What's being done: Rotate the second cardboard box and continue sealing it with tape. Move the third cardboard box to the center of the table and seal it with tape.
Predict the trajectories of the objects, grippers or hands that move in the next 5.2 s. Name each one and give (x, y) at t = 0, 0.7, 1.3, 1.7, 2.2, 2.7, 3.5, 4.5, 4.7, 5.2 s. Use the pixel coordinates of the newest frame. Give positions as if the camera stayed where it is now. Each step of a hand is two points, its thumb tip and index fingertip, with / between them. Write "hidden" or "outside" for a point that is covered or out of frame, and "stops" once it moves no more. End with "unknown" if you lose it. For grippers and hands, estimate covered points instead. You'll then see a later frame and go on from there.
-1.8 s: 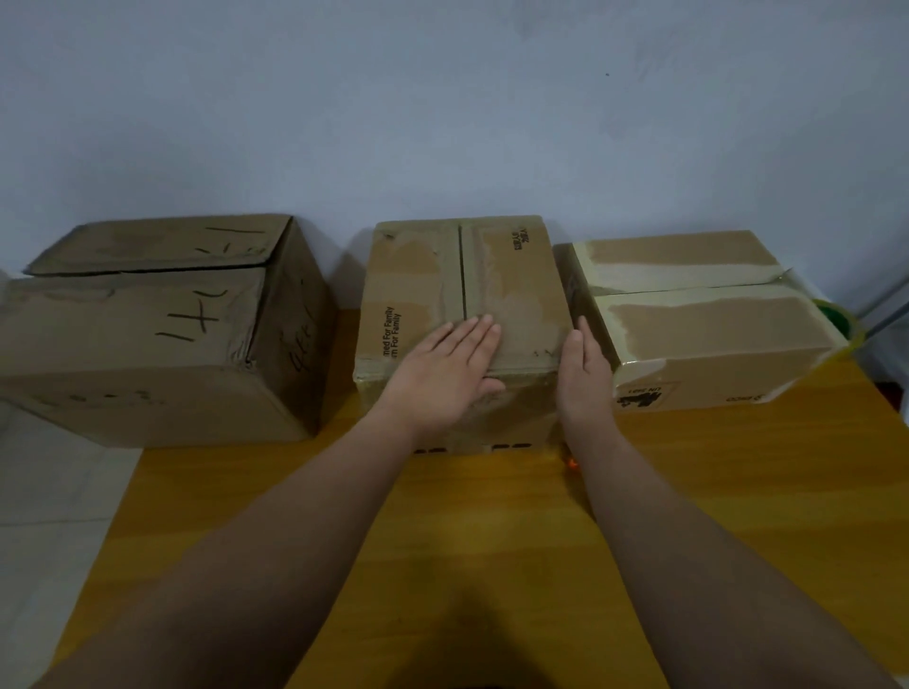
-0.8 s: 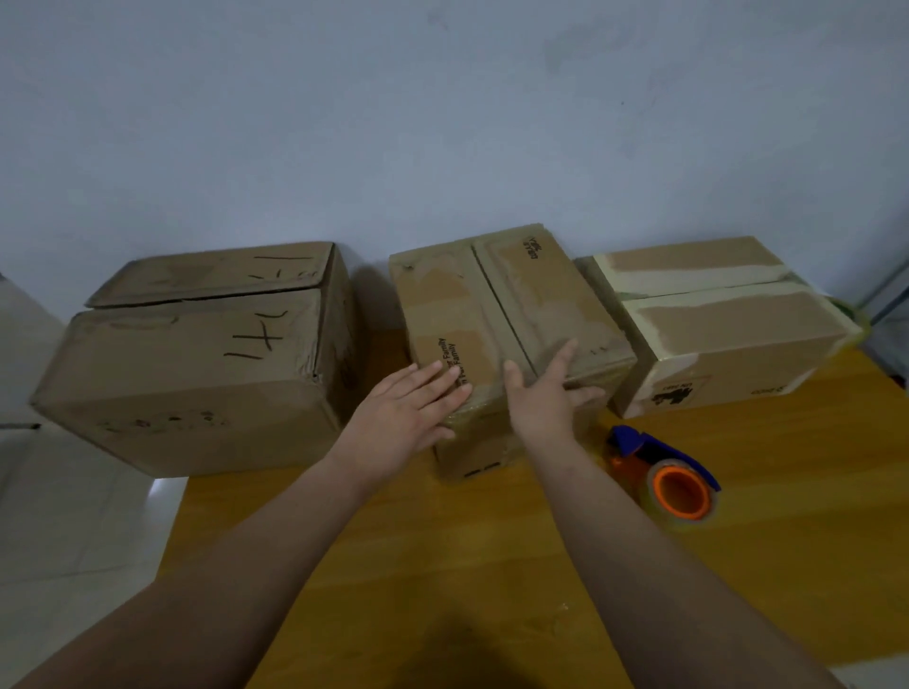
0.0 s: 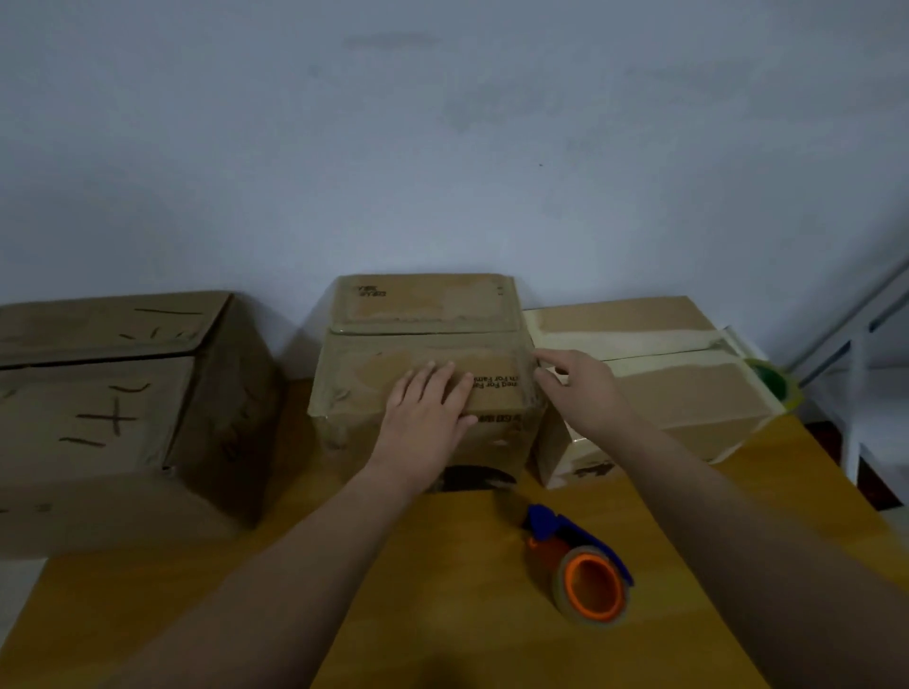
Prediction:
cardboard box with printed black logo: (426, 376) (455, 371) stops
large cardboard box with handwritten marks: (121, 419) (121, 419) (121, 417) (121, 425) (151, 555) (238, 631) (176, 656) (233, 655) (235, 670) (303, 686)
orange and blue tape dispenser: (579, 565) (579, 565) (579, 565) (579, 565) (579, 565) (579, 565) (565, 568) (256, 633) (198, 682) outside
left hand: (476, 409)/(471, 364) (356, 419)/(356, 379) (3, 524)/(13, 473) outside outside outside (460, 615)/(450, 541) outside/(57, 596) outside/(57, 599) outside
right hand: (539, 364)/(527, 345) (437, 395)/(417, 375) (122, 489)/(145, 421) (145, 486)/(161, 452) (161, 663)/(208, 657) outside (588, 579)/(598, 515) (251, 641)/(271, 572) outside/(210, 599) outside/(160, 660)

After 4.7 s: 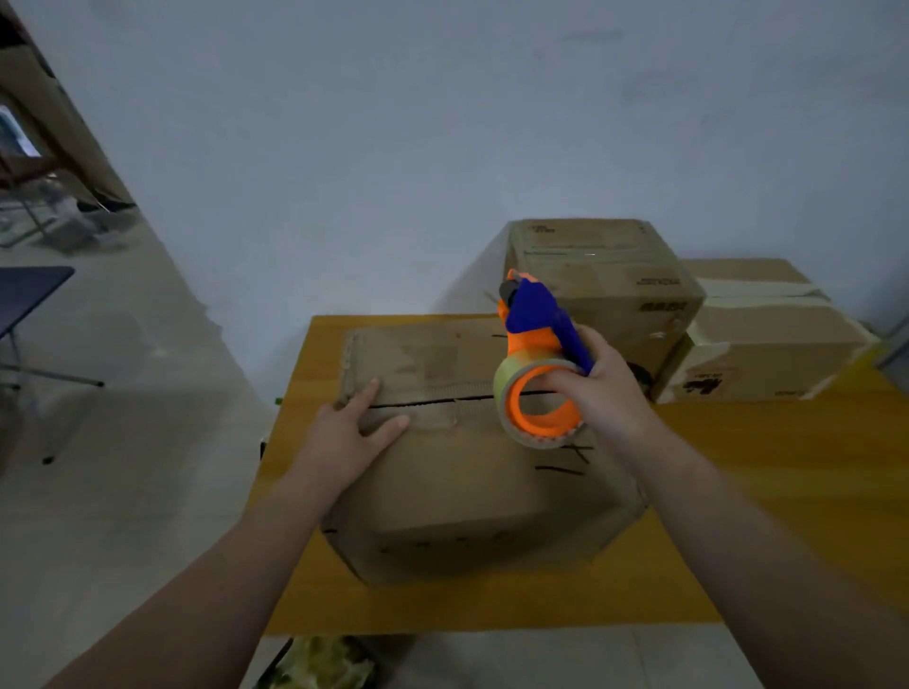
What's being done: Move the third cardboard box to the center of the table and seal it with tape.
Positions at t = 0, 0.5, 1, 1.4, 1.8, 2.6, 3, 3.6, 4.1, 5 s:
large cardboard box with handwritten marks: (472, 448) (528, 452) (528, 452) (528, 452) (528, 452) (528, 452) (528, 452) (520, 446) (535, 438) (530, 451)
orange and blue tape dispenser: (541, 364) (537, 363) (542, 372) (497, 372) (476, 385) (474, 392) (474, 392) (482, 386) (491, 378) (492, 385)
left hand: (409, 413)/(378, 375) (449, 302)/(485, 369) (345, 370)/(348, 389) (343, 380)/(315, 417) (340, 397)/(320, 433) (372, 405)/(340, 419) (375, 413)/(320, 428) (442, 418)/(377, 366) (479, 519)/(412, 383) (469, 457)/(409, 378)
right hand: (527, 375)/(543, 325) (536, 394)/(540, 333) (529, 402)/(500, 315) (479, 384)/(449, 324) (453, 389)/(426, 338) (458, 394)/(432, 341) (458, 396)/(432, 343) (444, 361)/(440, 329) (451, 369)/(436, 323) (455, 366)/(434, 344)

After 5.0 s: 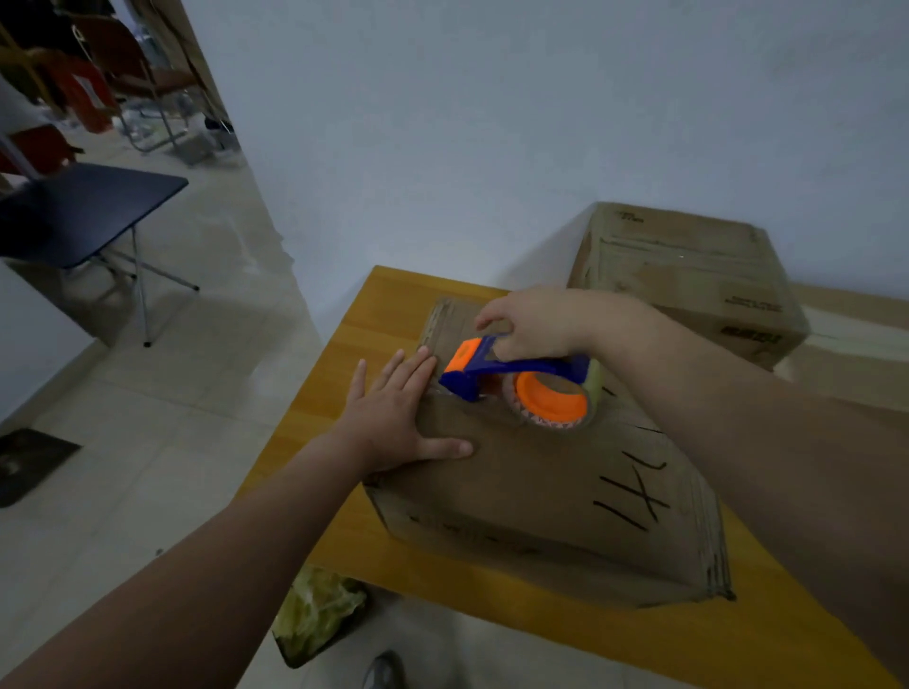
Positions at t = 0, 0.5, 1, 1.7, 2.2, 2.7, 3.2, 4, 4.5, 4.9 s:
large cardboard box with handwritten marks: (547, 457) (536, 450) (533, 451) (506, 430) (500, 430) (498, 434) (494, 431) (497, 429) stops
orange and blue tape dispenser: (523, 379) (692, 424) (703, 434) (712, 427) (868, 462) (839, 469) (873, 462) (829, 489) (795, 507) (736, 506)
left hand: (475, 449)/(438, 351) (474, 447)/(436, 352) (496, 434)/(441, 350) (672, 466)/(598, 367) (669, 464)/(596, 364) (749, 488)/(677, 375) (726, 462)/(683, 386) (714, 443)/(683, 379) (729, 443)/(684, 380) (728, 446)/(681, 380)
right hand: (483, 352)/(469, 322) (664, 423)/(640, 367) (677, 422)/(658, 372) (684, 420)/(661, 365) (818, 464)/(786, 400) (788, 464)/(761, 404) (824, 459)/(794, 393) (785, 482)/(755, 429) (760, 497)/(751, 452) (727, 502)/(741, 501)

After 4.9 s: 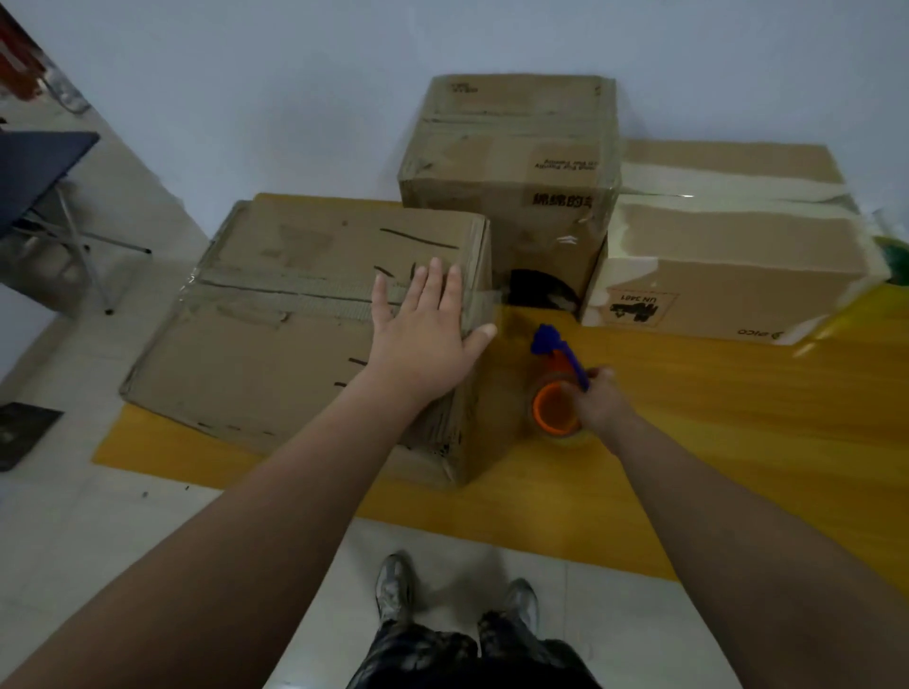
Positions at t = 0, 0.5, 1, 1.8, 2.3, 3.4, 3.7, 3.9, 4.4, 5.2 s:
large cardboard box with handwritten marks: (315, 334) (313, 337) (315, 335) (318, 334) (318, 335) (333, 339) (341, 332) (350, 336) (356, 338) (318, 338)
left hand: (490, 317)/(454, 255) (489, 314)/(455, 254) (478, 321)/(453, 257) (473, 352)/(442, 264) (455, 334)/(447, 269) (328, 358)/(325, 288) (331, 331)/(329, 269) (278, 293)/(292, 254) (250, 276)/(247, 238) (441, 391)/(398, 309)
right hand: (561, 382)/(585, 380) (543, 307)/(492, 342) (550, 301)/(590, 275) (486, 337)/(527, 313) (477, 350)/(480, 352) (350, 241)/(376, 200) (339, 263)/(390, 215) (332, 263)/(389, 212) (361, 246)/(391, 209) (399, 286)/(409, 246)

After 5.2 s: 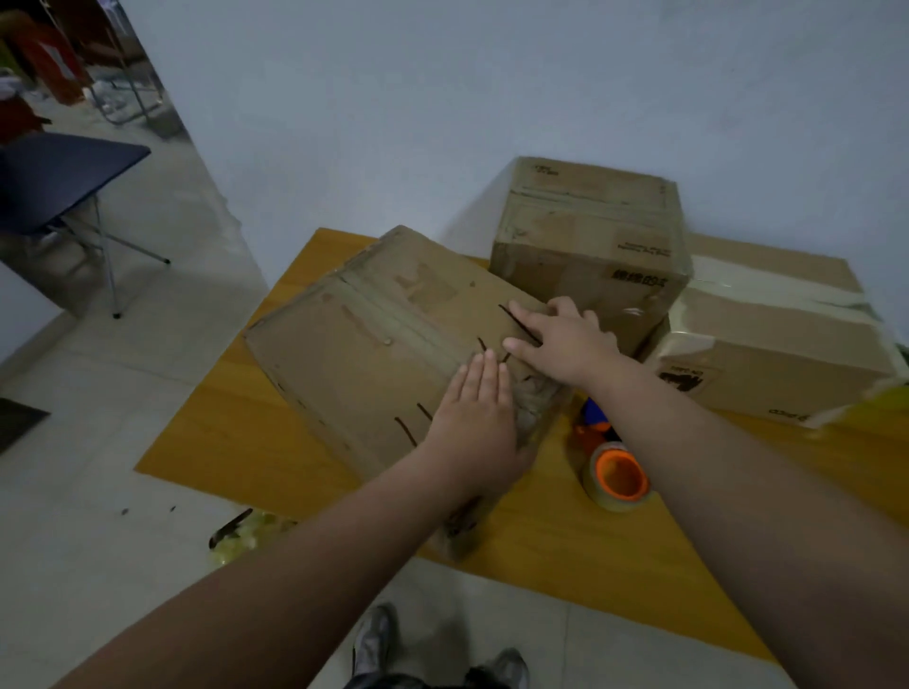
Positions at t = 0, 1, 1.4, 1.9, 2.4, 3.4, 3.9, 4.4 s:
large cardboard box with handwritten marks: (412, 372) (354, 307) (350, 305) (338, 312) stops
orange and blue tape dispenser: (608, 457) (608, 457) (601, 449) (526, 411) (442, 333) (266, 352) (251, 343) (268, 348)
left hand: (547, 435)/(506, 356) (398, 405)/(427, 361) (470, 413)/(490, 398) (472, 372)/(481, 360) (363, 267)/(382, 309) (137, 313)/(131, 347) (143, 323)/(149, 348) (220, 354)/(224, 380)
right hand: (504, 335)/(509, 300) (480, 348)/(507, 328) (614, 449)/(638, 408) (541, 416)/(552, 386) (427, 361)/(452, 310) (244, 374)/(221, 294) (216, 346)/(206, 283) (235, 344)/(231, 292)

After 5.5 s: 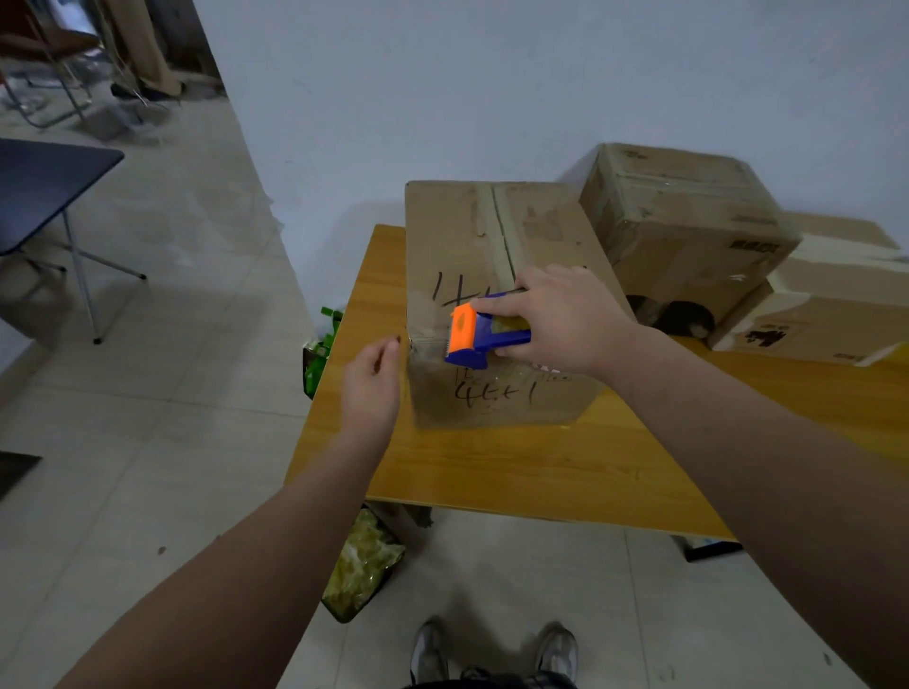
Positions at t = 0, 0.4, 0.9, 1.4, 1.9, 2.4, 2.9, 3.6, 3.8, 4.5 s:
orange and blue tape dispenser: (503, 335) (500, 337) (502, 336) (499, 332) (498, 332) (606, 318) (594, 323) (608, 321) (731, 312) (738, 317)
left hand: (393, 337)/(393, 332) (396, 383)/(414, 380) (416, 368)/(422, 301) (430, 369)/(428, 302) (422, 360)/(427, 325) (418, 349)/(424, 317) (453, 358)/(447, 309) (559, 340)/(549, 293) (557, 339)/(548, 290) (654, 349)/(655, 283)
right hand: (488, 337)/(464, 282) (487, 337)/(465, 282) (487, 336)/(465, 281) (484, 332)/(462, 281) (484, 352)/(457, 284) (602, 333)/(564, 278) (589, 322)/(549, 282) (606, 334)/(566, 282) (723, 323)/(678, 276) (731, 327)/(696, 276)

